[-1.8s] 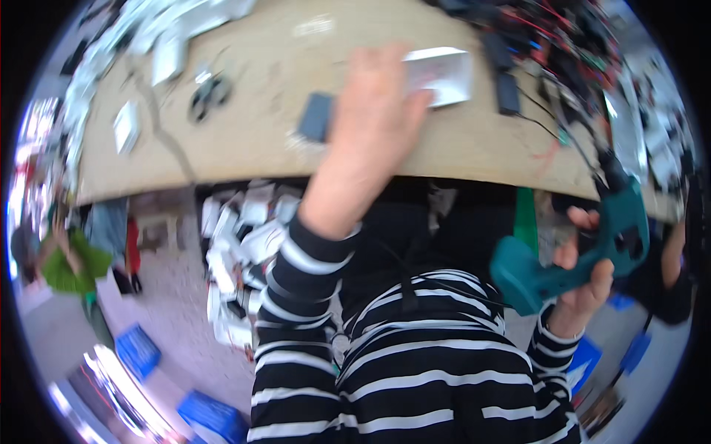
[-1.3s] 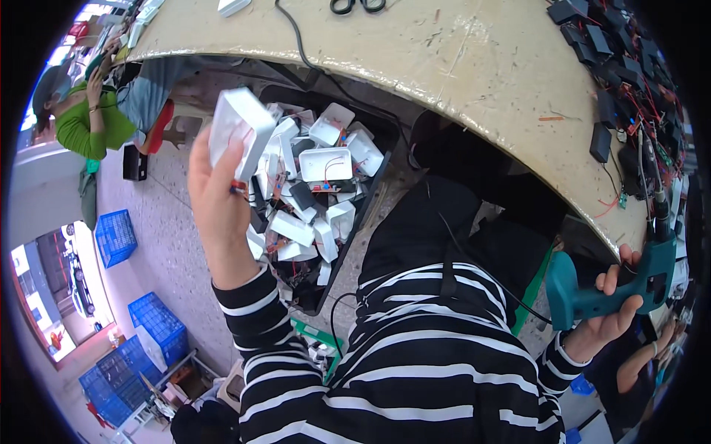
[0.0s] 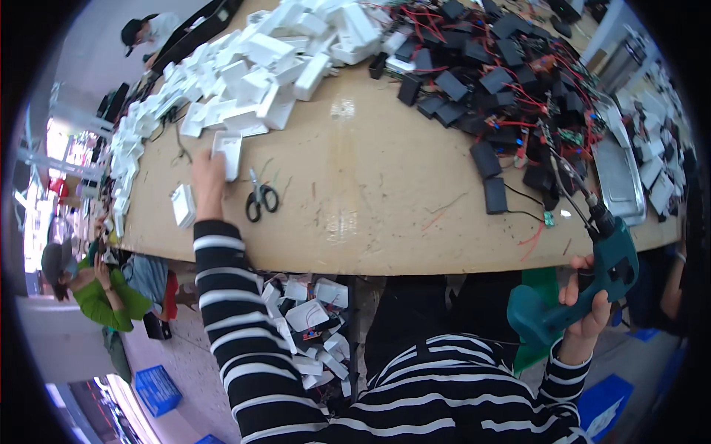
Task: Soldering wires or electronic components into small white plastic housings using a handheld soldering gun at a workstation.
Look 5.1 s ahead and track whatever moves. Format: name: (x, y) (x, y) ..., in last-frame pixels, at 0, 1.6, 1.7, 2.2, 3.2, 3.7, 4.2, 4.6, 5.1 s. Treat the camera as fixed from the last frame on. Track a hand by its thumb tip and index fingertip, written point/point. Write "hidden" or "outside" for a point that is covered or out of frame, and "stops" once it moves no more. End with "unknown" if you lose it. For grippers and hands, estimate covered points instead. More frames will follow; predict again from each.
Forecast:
teal soldering gun: (611, 261) (609, 265) (612, 269) (606, 266) (571, 256) (543, 246) (526, 254) (537, 247) (529, 255)
white plastic housing: (227, 155) (421, 213) stops
black module with wired circuit board: hidden (349, 101) (304, 77) (274, 206) (325, 228) (366, 246) (371, 248) (360, 246) (335, 240)
black module with wired circuit board: hidden hidden (382, 68) (353, 79) stops
left hand: (219, 154)/(216, 150) (346, 74)/(347, 75) (301, 33)/(306, 35) (276, 175)/(284, 178) (338, 211)/(339, 207) (424, 274)/(422, 272) (431, 285)/(428, 281) (421, 282)/(420, 276) (410, 233)/(417, 231)
right hand: (603, 295)/(588, 250) (600, 298)/(584, 249) (601, 304)/(586, 254) (596, 299)/(578, 252) (571, 291)/(539, 246) (489, 287)/(512, 220) (472, 275)/(486, 239) (478, 276)/(501, 225) (499, 287)/(499, 236)

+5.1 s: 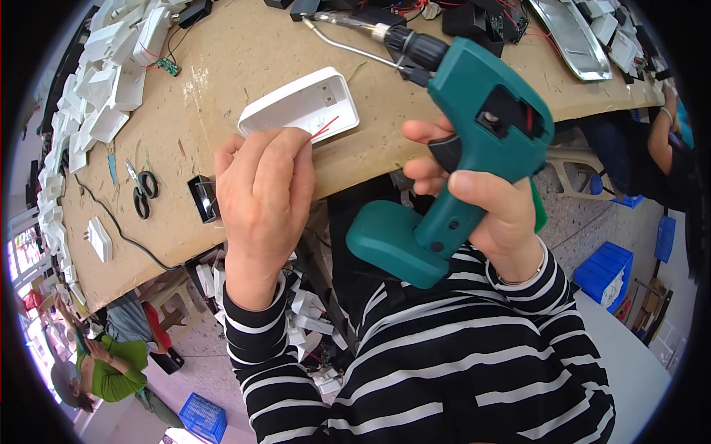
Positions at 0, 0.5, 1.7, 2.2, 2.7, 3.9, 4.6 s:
teal soldering gun: (489, 117) (440, 95) (500, 235) (484, 215) (478, 199) stops
white plastic housing: (300, 107) (300, 107) (314, 94) (315, 93) (312, 90) stops
black module with wired circuit board: (203, 199) (194, 200) (216, 190) stops
left hand: (304, 145)/(305, 137) (283, 159)/(285, 149) (305, 111)/(298, 103) stops
right hand: (459, 176)/(433, 105) (406, 152)/(386, 81) (452, 276)/(459, 223) (439, 264)/(447, 206) (434, 254)/(432, 201) (425, 258)/(437, 207) (428, 265)/(437, 227)

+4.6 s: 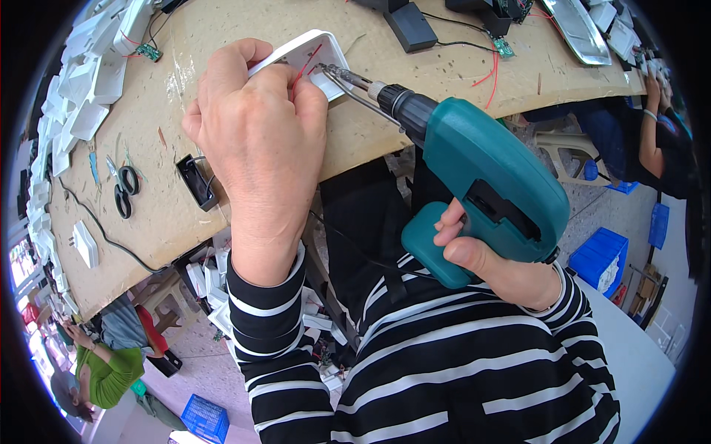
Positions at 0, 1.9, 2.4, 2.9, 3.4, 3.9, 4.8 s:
teal soldering gun: (492, 180) (549, 186) (551, 185) (515, 191) (507, 181) (501, 176) (491, 166)
left hand: (295, 83)/(289, 79) (290, 105)/(297, 71) (303, 90)/(297, 77) (288, 78)/(284, 71) (289, 74)/(286, 65) (289, 73)/(285, 68) (293, 77)/(289, 72)
right hand: (439, 254)/(447, 212) (504, 250)/(495, 162) (506, 247)/(495, 162) (470, 255)/(464, 173) (460, 254)/(458, 168) unknown

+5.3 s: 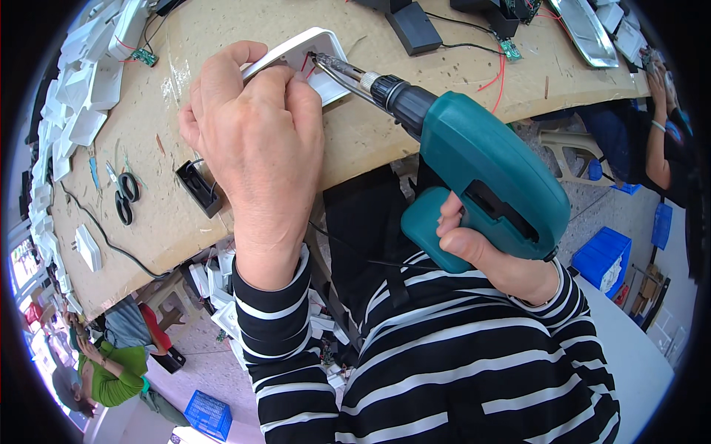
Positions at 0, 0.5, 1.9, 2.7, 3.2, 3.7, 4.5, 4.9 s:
teal soldering gun: (492, 175) (493, 185) (490, 186) (483, 192) (485, 189) (488, 187) (549, 200) (575, 177)
white plastic housing: (298, 64) (302, 64) (303, 63) (305, 64) (305, 63) (305, 64) (305, 66) (303, 78)
black module with wired circuit board: (199, 189) (199, 188) (198, 188) (199, 189) (198, 190) (198, 191) (197, 191) (179, 187)
right hand: (434, 247)/(447, 180) (434, 249)/(458, 175) (433, 250)/(455, 178) (436, 254)/(462, 189) (434, 251)/(458, 185) (436, 254)/(458, 183) (484, 278)/(495, 172) (535, 243)/(533, 135)

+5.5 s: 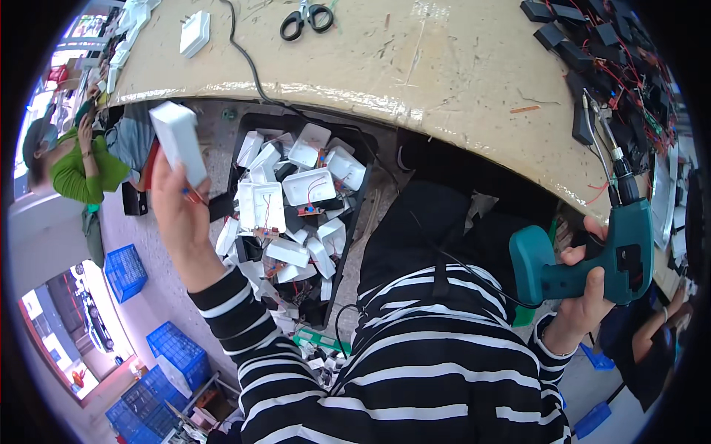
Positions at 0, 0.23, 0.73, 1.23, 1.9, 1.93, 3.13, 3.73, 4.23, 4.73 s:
teal soldering gun: (624, 253) (626, 249) (623, 261) (627, 245) (626, 234) (626, 235) (629, 251) (634, 242) (612, 146) (594, 129)
white plastic housing: (179, 142) (218, 157) (280, 142) (278, 139) (278, 139) (278, 139) hidden hidden hidden hidden
black module with wired circuit board: (221, 206) (232, 222) hidden hidden hidden hidden hidden hidden hidden hidden
white plastic housing: outside outside outside outside outside outside (507, 54) stops
black module with wired circuit board: outside outside outside outside outside outside outside outside (430, 49) (440, 56)
left hand: (176, 163)/(175, 135) (222, 172)/(208, 151) (278, 163)/(267, 131) (199, 77)/(205, 76) outside outside outside outside (500, 114)/(510, 107) (506, 126)/(516, 118)
right hand: (597, 267)/(613, 220) (599, 267)/(614, 218) (593, 279)/(611, 227) (599, 263)/(616, 210) (601, 250)/(612, 204) (601, 251)/(612, 204) (606, 263)/(616, 221) (613, 264)/(616, 209) (615, 169)/(572, 120) (601, 150)/(552, 109)

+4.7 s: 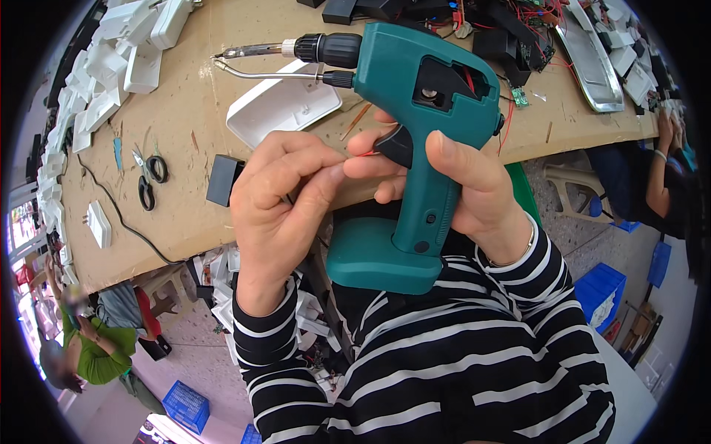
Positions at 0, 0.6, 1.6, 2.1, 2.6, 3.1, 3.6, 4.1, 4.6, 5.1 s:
teal soldering gun: (428, 94) (426, 94) (500, 88) (559, 187) (510, 213) (493, 193) (477, 168) (473, 164) (471, 167) (468, 173)
white plastic housing: (283, 107) (283, 107) (283, 107) (284, 102) (295, 92) stops
black module with wired circuit board: (224, 180) (226, 178) (216, 180) (206, 190) (211, 181) stops
left hand: (335, 170)/(335, 159) (331, 167)/(333, 153) (313, 162)/(309, 151) (288, 122)/(285, 114) (288, 107)/(285, 99) stops
right hand: (439, 129)/(373, 107) (438, 124)/(374, 108) (497, 150)/(433, 88) (530, 261)/(505, 158) (464, 277)/(465, 189) (449, 253)/(454, 177) (437, 234)/(444, 148) (431, 233)/(439, 158) (427, 243)/(435, 183) (425, 243)/(433, 185)

